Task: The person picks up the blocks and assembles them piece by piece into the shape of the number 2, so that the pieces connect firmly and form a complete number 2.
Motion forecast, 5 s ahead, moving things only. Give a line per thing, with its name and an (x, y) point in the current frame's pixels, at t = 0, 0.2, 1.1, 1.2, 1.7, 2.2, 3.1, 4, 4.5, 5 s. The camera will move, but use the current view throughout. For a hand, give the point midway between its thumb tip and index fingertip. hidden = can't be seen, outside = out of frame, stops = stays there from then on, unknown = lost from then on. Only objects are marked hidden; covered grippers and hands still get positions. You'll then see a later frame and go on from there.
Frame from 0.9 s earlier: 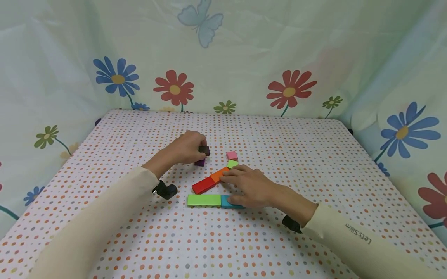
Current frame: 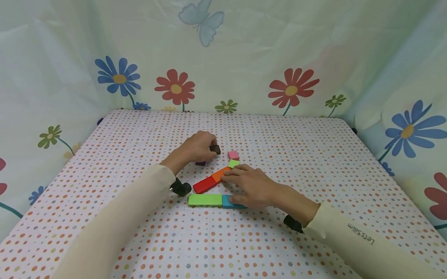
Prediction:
dark brown square block: (215, 149) (217, 148) (224, 147) (224, 147) (226, 147) stops
left hand: (225, 151) (226, 150) (233, 147) (234, 148) (236, 147) (236, 148) (237, 149) (234, 144) (227, 141) (221, 144)

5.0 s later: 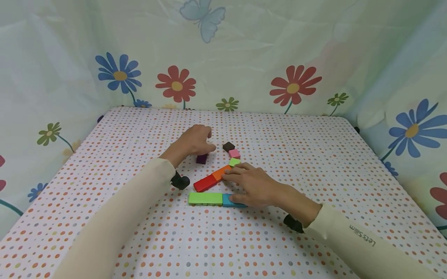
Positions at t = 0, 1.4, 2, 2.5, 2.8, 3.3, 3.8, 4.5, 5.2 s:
purple rectangular block: (202, 159) (204, 152) (204, 152) (205, 150) (208, 147) (210, 144) stops
left hand: (222, 143) (215, 154) (213, 155) (214, 153) (216, 150) (218, 146) (219, 144) stops

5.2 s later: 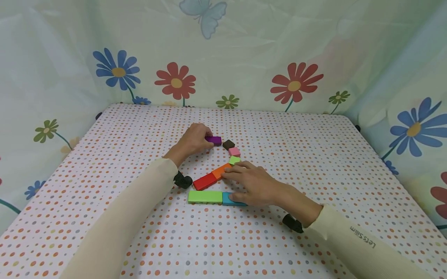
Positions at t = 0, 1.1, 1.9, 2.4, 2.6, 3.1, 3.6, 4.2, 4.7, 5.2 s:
left hand: (222, 141) (223, 141) (215, 139) (206, 142) stops

